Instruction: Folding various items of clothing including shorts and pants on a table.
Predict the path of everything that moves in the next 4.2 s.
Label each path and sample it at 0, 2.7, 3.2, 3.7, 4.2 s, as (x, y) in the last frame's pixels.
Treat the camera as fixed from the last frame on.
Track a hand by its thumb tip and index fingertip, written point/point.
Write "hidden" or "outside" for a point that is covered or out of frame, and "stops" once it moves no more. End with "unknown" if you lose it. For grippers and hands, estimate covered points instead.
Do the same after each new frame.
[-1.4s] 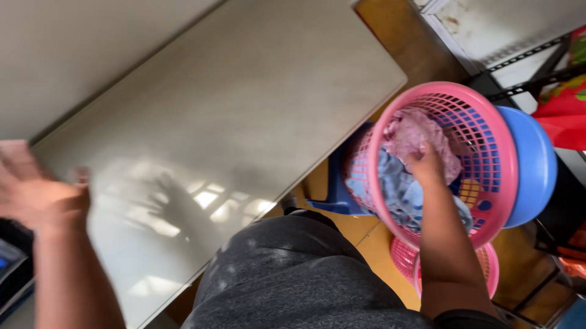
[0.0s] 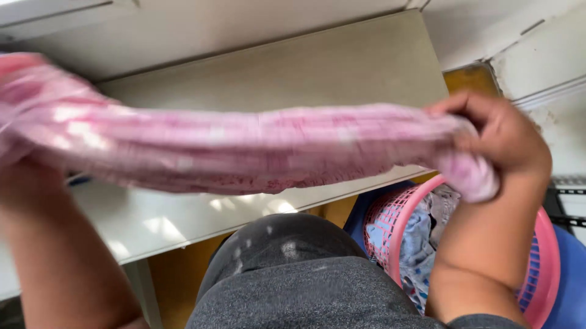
pink star-print shorts: (247, 149) (366, 49) (237, 102) (240, 121) (241, 125)
right hand: (445, 125)/(439, 98) (372, 167)/(359, 147) (281, 148)/(276, 130) (370, 138)/(393, 129) (369, 172)/(377, 173)

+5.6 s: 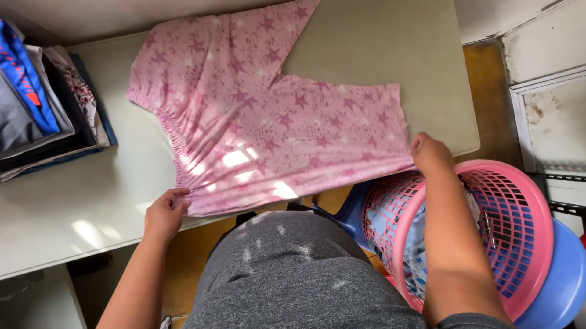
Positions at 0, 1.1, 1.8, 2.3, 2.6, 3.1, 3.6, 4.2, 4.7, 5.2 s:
pink star-print shorts: (252, 114) (245, 122) (232, 124) (256, 131) (258, 122) (254, 120) (242, 126) (237, 122) (8, 117) (117, 102)
left hand: (188, 201)/(185, 191) (173, 173)/(159, 178) (141, 150)/(138, 159) (180, 128)/(162, 110) (180, 96)/(164, 74) (152, 72)/(145, 67) (153, 142)/(127, 132) (173, 218)/(155, 220) outside (156, 288)/(201, 257)
right hand: (413, 148)/(414, 145) (382, 134)/(389, 127) (312, 31)/(323, 21) (338, 103)/(340, 87) (348, 55)/(358, 34) (357, 26)/(357, 15) (348, 101)/(344, 83) (156, 114)/(152, 99) unknown

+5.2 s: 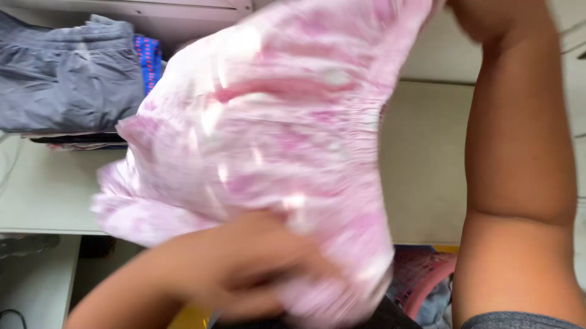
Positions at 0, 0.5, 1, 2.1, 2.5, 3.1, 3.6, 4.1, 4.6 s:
pink star-print shorts: (266, 137) (341, 157) (351, 157) (347, 157) (347, 157) (336, 157) (338, 163) (345, 170) (349, 164)
left hand: (282, 296)/(330, 281) (314, 201)/(321, 181) (286, 110)/(280, 93) (264, 104)/(259, 93) (282, 117)/(274, 100) (272, 259)/(263, 262) (301, 267)/(296, 267) (238, 228)/(233, 227) (267, 253)/(286, 245)
right hand: (417, 21)/outside (391, 160)/(390, 149) (417, 119)/(433, 114) (400, 131)/(416, 115) (386, 128)/(401, 109) (434, 200)/(447, 191) (462, 217)/(470, 216) (466, 224)/(472, 217) (465, 214)/(469, 207)

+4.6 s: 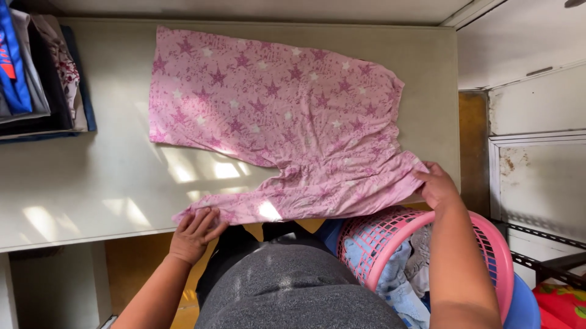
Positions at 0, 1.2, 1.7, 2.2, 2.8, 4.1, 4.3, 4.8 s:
pink star-print shorts: (293, 123) (275, 95) (272, 100) (272, 94) (279, 96) (259, 107) (255, 118) (268, 113)
left hand: (206, 229)/(227, 219) (216, 104)/(217, 96) (143, 19)/(136, 18) (183, 123)/(169, 129) (170, 115)/(158, 121) (216, 126)/(204, 93) (245, 108)/(232, 79) (263, 101)/(258, 72)
right hand: (414, 170)/(418, 162) (353, 104)/(362, 83) (348, 108)/(360, 87) (264, 148)/(273, 145) (282, 167)/(278, 151) (246, 129)/(245, 108) (277, 111)/(282, 83) (287, 100)/(287, 75)

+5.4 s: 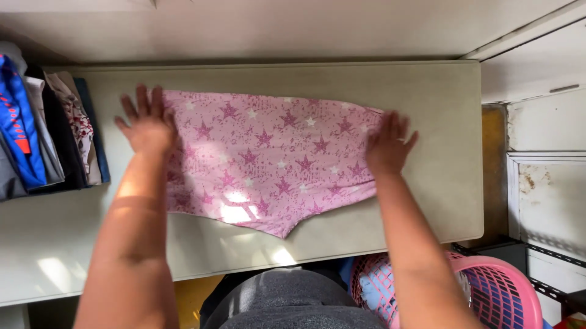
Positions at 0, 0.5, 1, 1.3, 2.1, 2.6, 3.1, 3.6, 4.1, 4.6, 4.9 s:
pink star-print shorts: (266, 157) (261, 132) (237, 164) (244, 195) (258, 178) (264, 178) (260, 179) (255, 185) (264, 178) (265, 173) (269, 166)
left hand: (170, 111)/(158, 88) (92, 88)/(88, 89) (108, 223)/(108, 225) (175, 196)/(163, 169) (188, 138)/(165, 113) (175, 193)/(148, 169) (200, 198)/(177, 173) (213, 158)/(187, 131) (242, 178)/(227, 153) (201, 149)/(190, 122) (255, 150)/(244, 115)
right hand: (373, 132)/(388, 110) (442, 133)/(448, 122) (396, 209)/(385, 203) (347, 197)/(336, 183) (350, 163)/(362, 140) (351, 183)/(371, 160) (348, 184)/(371, 160) (268, 149)/(276, 116) (286, 163)/(297, 129) (384, 201)/(408, 191) (380, 214)/(399, 209)

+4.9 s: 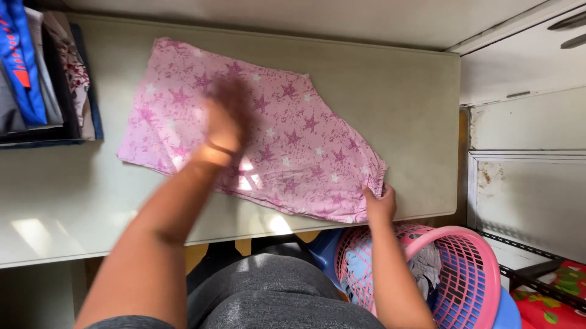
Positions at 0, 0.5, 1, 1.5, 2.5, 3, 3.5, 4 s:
pink star-print shorts: (261, 137) (222, 136) (225, 144) (223, 159) (211, 201) (210, 167) (203, 174) (213, 171)
left hand: (249, 120)/(239, 82) (304, 229)/(307, 205) (213, 226)/(215, 220) (215, 265)/(205, 260) (189, 317)/(183, 306) (135, 160)/(138, 161) (156, 154)/(116, 142) (193, 160)/(167, 132)
right hand: (365, 187)/(381, 184) (281, 173)/(284, 142) (304, 191)/(314, 182) (311, 197)/(314, 190) (310, 238)/(300, 231) (224, 114)/(225, 102) (222, 121)/(219, 104) (222, 139)/(220, 108)

